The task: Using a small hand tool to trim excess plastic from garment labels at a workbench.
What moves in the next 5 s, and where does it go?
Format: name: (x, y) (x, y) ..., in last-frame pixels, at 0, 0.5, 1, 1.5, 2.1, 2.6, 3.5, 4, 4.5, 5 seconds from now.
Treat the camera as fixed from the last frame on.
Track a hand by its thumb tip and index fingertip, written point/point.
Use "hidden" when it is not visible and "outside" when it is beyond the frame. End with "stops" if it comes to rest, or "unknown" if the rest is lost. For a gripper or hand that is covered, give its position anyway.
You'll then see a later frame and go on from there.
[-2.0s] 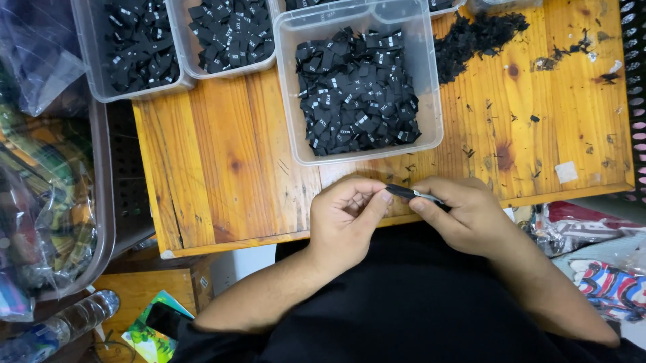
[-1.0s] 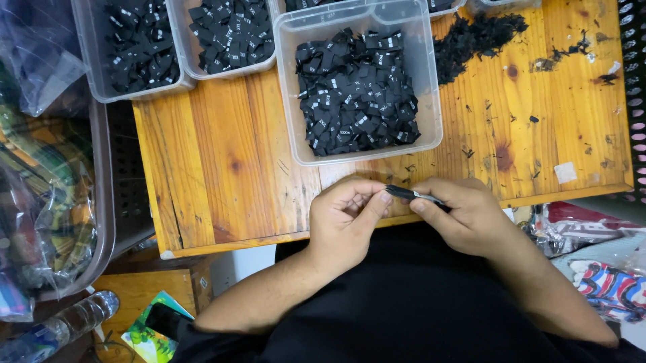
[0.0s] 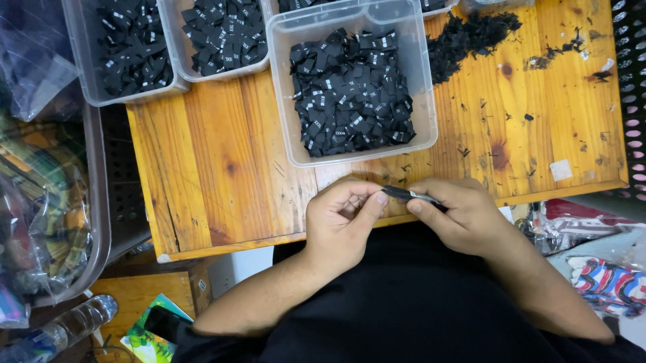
metal thread snips: (413, 195) (411, 196) (418, 186) (419, 179) (431, 183) (432, 187) (434, 197) (427, 196) stops
left hand: (384, 193)/(387, 192) (383, 194)/(386, 192) (379, 192)/(385, 183) (384, 197)/(378, 163) (377, 198)/(389, 190) (377, 201)/(383, 187) (228, 69)/(225, 40) (226, 59)/(232, 38) (307, 106)/(323, 111) (306, 93)/(326, 80)
right hand: (411, 193)/(403, 197) (410, 195)/(400, 200) (419, 185)/(405, 190) (427, 179)/(408, 187) (433, 191)/(414, 185) (434, 198)/(429, 175) (428, 205)/(418, 180) (419, 207)/(409, 182) (418, 209)/(410, 183) (417, 217)/(408, 186)

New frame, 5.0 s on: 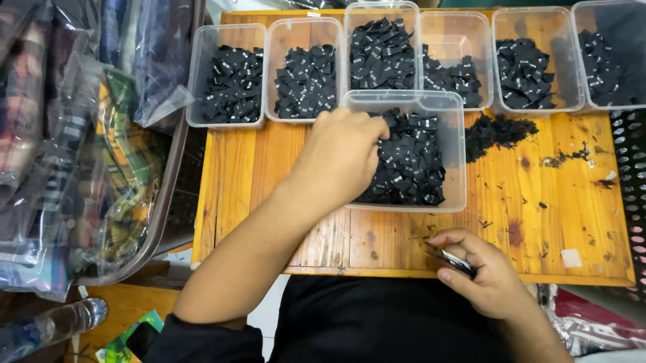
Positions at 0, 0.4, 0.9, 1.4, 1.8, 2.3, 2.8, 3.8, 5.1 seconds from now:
metal thread snips: (449, 258) (453, 257) (457, 252) (455, 252) (459, 242) (451, 250) stops
small black garment label: hidden (419, 247) (433, 254) (435, 256) (430, 244) (425, 237) stops
left hand: (368, 146)/(384, 139) (414, 243)/(419, 234) (431, 258)/(433, 251) (431, 262)/(429, 256) (429, 249)/(431, 238) (423, 241)/(423, 233) (419, 238)/(421, 232) (421, 242)/(424, 238) (422, 241)/(426, 238)
right hand: (439, 272)/(433, 241) (441, 270)/(438, 245) (440, 262)/(438, 256) (438, 254)/(438, 250) (470, 245)/(443, 246) (453, 254)/(445, 238) (449, 255)/(448, 245) stops

